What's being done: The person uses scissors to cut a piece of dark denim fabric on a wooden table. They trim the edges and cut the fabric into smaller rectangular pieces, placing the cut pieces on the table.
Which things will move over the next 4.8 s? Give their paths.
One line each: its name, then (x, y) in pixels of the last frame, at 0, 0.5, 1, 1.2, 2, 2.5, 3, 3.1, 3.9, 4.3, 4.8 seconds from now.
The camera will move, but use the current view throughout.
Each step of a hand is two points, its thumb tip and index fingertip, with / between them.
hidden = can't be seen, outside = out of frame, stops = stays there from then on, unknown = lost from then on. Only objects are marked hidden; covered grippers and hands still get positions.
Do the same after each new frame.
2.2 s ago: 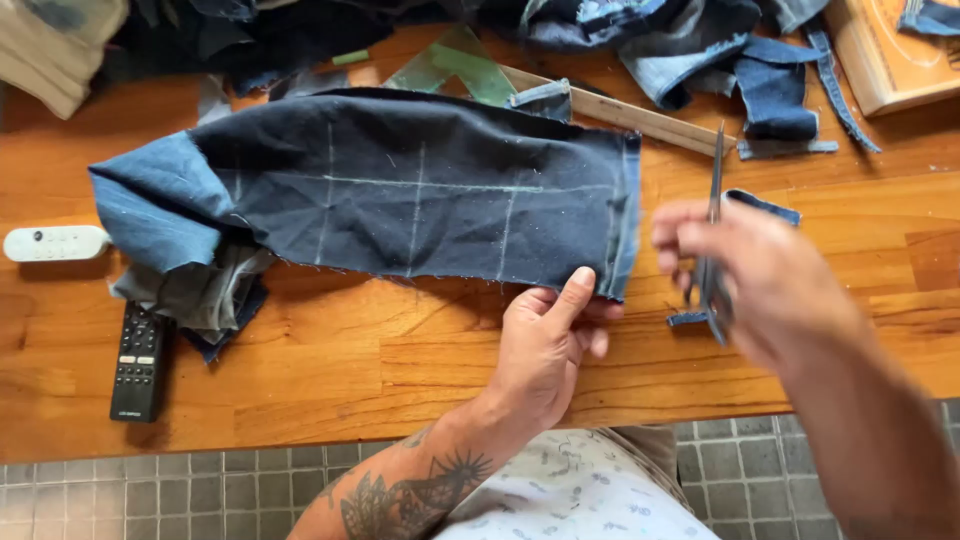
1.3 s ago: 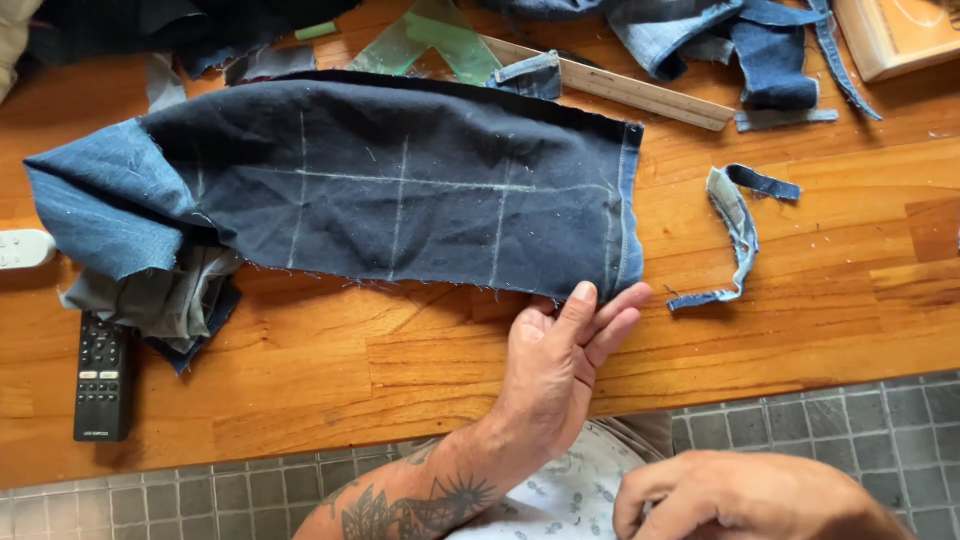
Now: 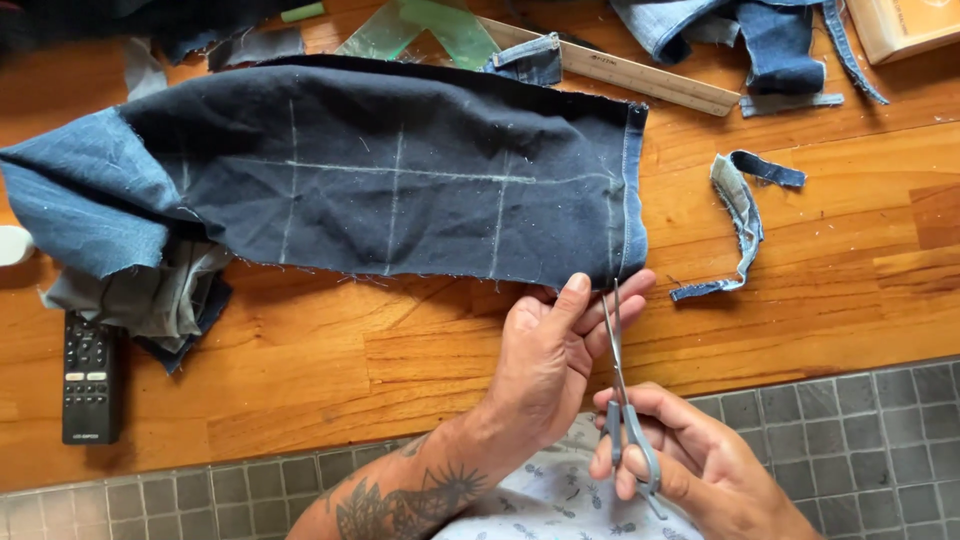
dark denim piece with chalk lines: (360, 172) (365, 171) (366, 176) (370, 181) (383, 187) (389, 194) (389, 200) (390, 200) (388, 211) (391, 208) (398, 204)
gray-handled scissors: (618, 368) (621, 345) (621, 348) (625, 339) (633, 340) (642, 324) (654, 311) (660, 303) (662, 279) (669, 265) (674, 250)
left hand: (584, 272)/(574, 320) (594, 274)/(603, 319) (606, 286)/(638, 309) (614, 292)/(650, 317) (627, 303)/(668, 321) (634, 315)/(661, 320) (625, 322)/(640, 333) (625, 327)/(604, 356) (616, 338)/(621, 347) (619, 344)/(618, 357) (626, 342)/(633, 333)
right hand: (637, 457)/(596, 404) (627, 429)/(595, 374) (621, 436)/(594, 371) (625, 422)/(595, 362) (638, 424)/(606, 370) (651, 412)/(615, 366) (663, 405)/(624, 351) (671, 401)/(630, 345) (673, 374)/(640, 329) (684, 354)/(647, 311) (684, 332)/(647, 295)

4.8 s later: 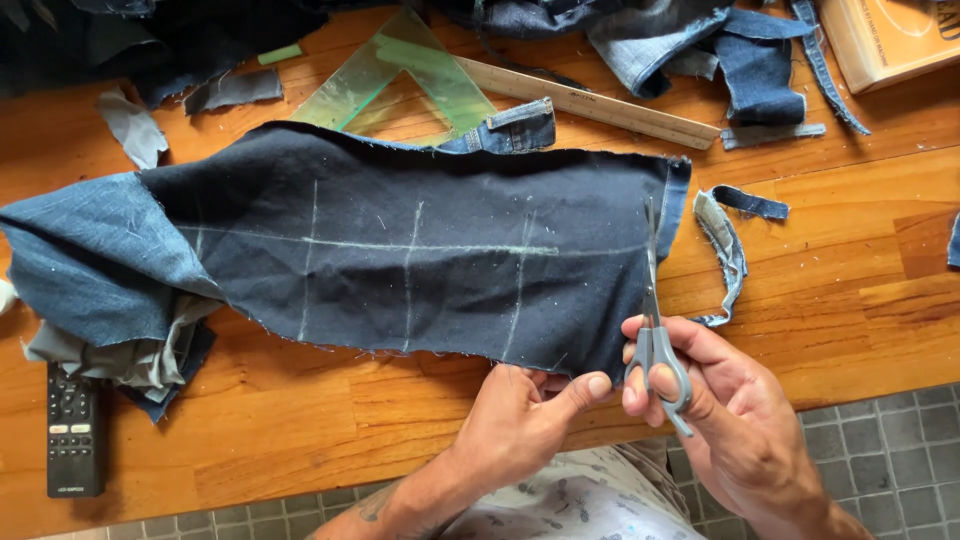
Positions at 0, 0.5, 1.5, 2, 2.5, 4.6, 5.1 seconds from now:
dark denim piece with chalk lines: (375, 245) (388, 243) (407, 204) (385, 268) (338, 267) outside (497, 152)
gray-handled scissors: (653, 288) (687, 279) (677, 249) (666, 293) (552, 361) hidden (634, 252)
left hand: (607, 380)/(615, 369) (604, 387)/(600, 379) (398, 295)/(428, 199) (323, 408)/(439, 314) (454, 401)/(416, 338) (407, 5)/outside (500, 306)/(533, 337)
right hand: (663, 375)/(628, 330) (708, 375)/(664, 323) (734, 340)/(650, 251) (721, 392)/(637, 340) (568, 448)/(544, 392) unknown

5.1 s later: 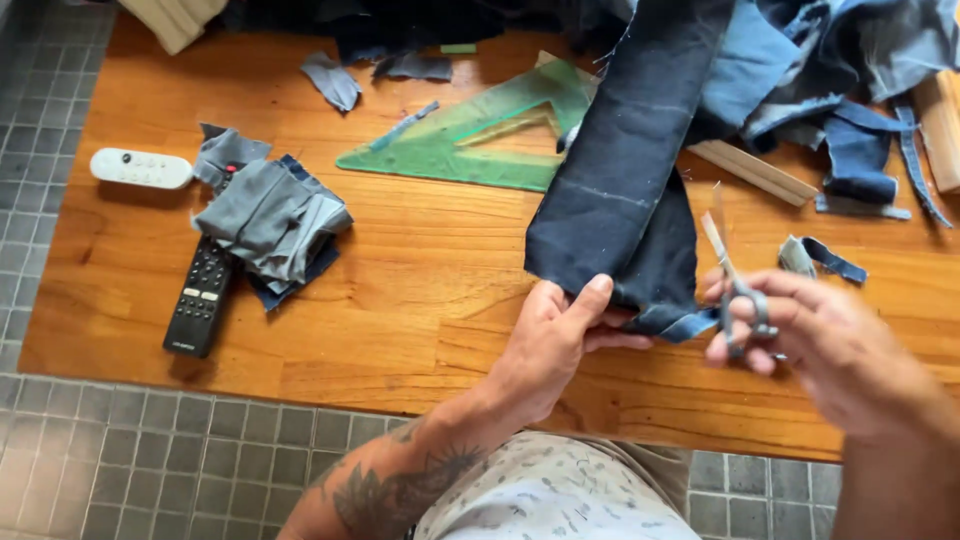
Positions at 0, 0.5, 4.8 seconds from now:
dark denim piece with chalk lines: (645, 150) (683, 238) (543, 219)
gray-handled scissors: (729, 270) (754, 421) (670, 59)
left hand: (609, 279)/(627, 317) (637, 364)/(647, 396) (519, 390)/(581, 439)
right hand: (731, 309)/(700, 295) (714, 485)/(735, 438) (651, 74)/(662, 74)

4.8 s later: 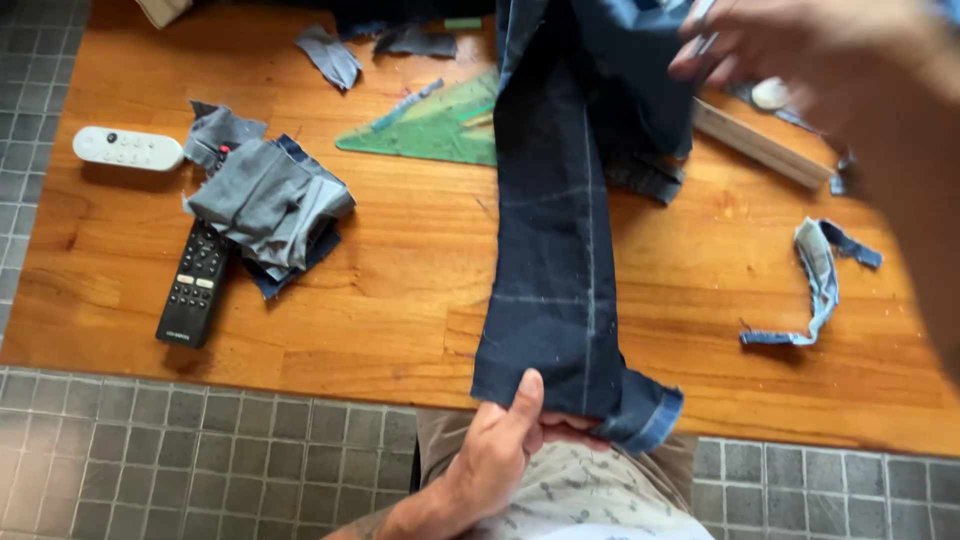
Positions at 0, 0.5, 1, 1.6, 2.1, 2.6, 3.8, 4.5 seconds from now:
dark denim piece with chalk lines: (562, 195) (648, 144) (559, 186) (562, 225) (574, 233) stops
gray-handled scissors: (702, 23) hidden hidden (696, 458) (629, 465) (619, 434) (623, 437) (623, 441)
left hand: (535, 373)/(598, 423) (567, 377)/(618, 422) (549, 363)/(604, 412) (551, 379)/(576, 416) (593, 394)/(598, 402) (600, 402)/(621, 419) (602, 420)/(605, 456) (598, 429)/(609, 450)

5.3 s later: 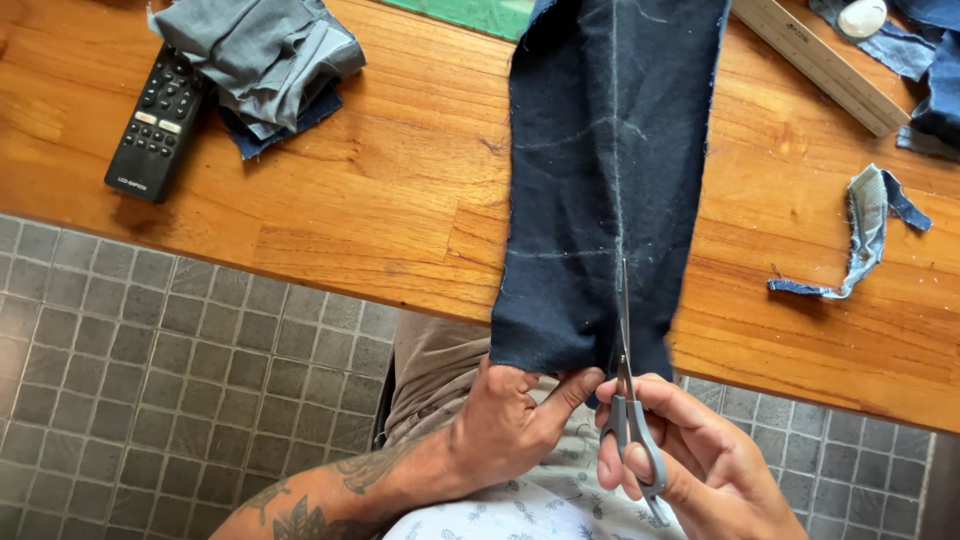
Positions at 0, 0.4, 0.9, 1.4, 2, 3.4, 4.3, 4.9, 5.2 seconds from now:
dark denim piece with chalk lines: (612, 150) (611, 148) (610, 154) (607, 161) (606, 168) (604, 176) (609, 181) (616, 178) (618, 180)
gray-handled scissors: (624, 360) (624, 346) (622, 331) (621, 317) (617, 291) (612, 245) (615, 229) (624, 211) (625, 194)
left hand: (596, 374)/(575, 396) (592, 377)/(591, 382) (590, 384)/(597, 381) (580, 397)/(593, 373) (576, 400)/(591, 368) (551, 409)/(534, 403) (545, 416)/(510, 416) (543, 419)/(504, 409) (544, 421)/(500, 412)
right hand: (635, 453)/(600, 393) (636, 437)/(602, 377) (635, 422)/(597, 367) (633, 408)/(597, 351) (636, 375)/(595, 327) (631, 321)/(592, 285) (628, 305)/(595, 267) (634, 284)/(604, 249) (636, 267)/(606, 233)

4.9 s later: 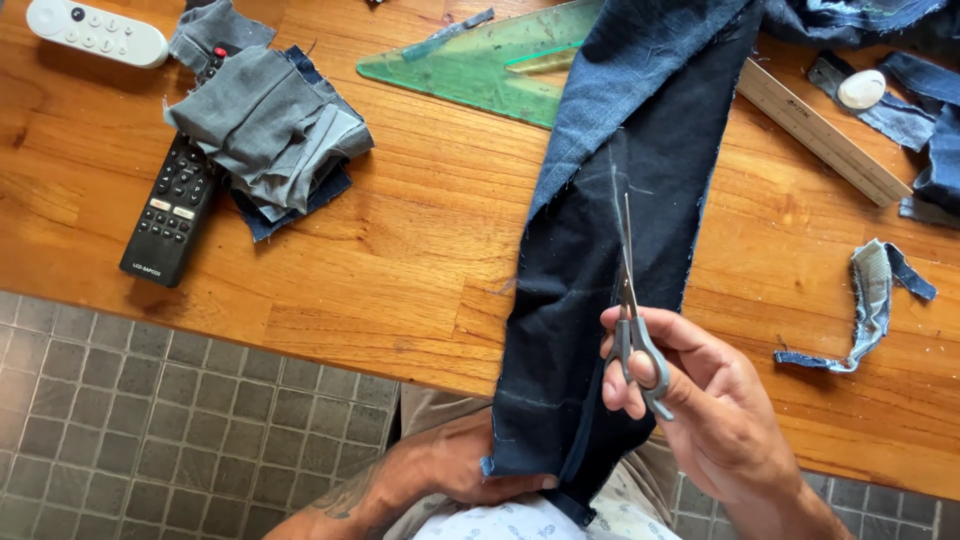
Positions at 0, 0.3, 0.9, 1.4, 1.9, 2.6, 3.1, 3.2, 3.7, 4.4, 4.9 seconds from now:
dark denim piece with chalk lines: (618, 233) (620, 234) (619, 232) (650, 235) (660, 241) (626, 211) (635, 221) (639, 224) (633, 227) (637, 227) (642, 227)
gray-handled scissors: (627, 285) (628, 268) (631, 255) (657, 332) (641, 355) (631, 352) (643, 360) (643, 357) (656, 348) (655, 347) (674, 337)
left hand: (549, 482)/(510, 470) (550, 482)/(506, 472) (546, 481)/(500, 466) (492, 430)/(480, 372) (717, 181)/(661, 133) (542, 140)/(566, 168) (624, 318)/(599, 316) (627, 329)/(594, 328) (618, 343)/(588, 341) (611, 344)/(572, 342) (610, 352)/(563, 357)
right hand: (638, 364)/(607, 318) (641, 347)/(610, 303) (637, 336)/(613, 290) (661, 433)/(637, 362) (652, 451)/(622, 386) (638, 448)/(614, 382) (646, 457)/(615, 389) (649, 456)/(616, 387) (678, 448)/(620, 375) (677, 447)/(621, 377) (695, 435)/(634, 370)

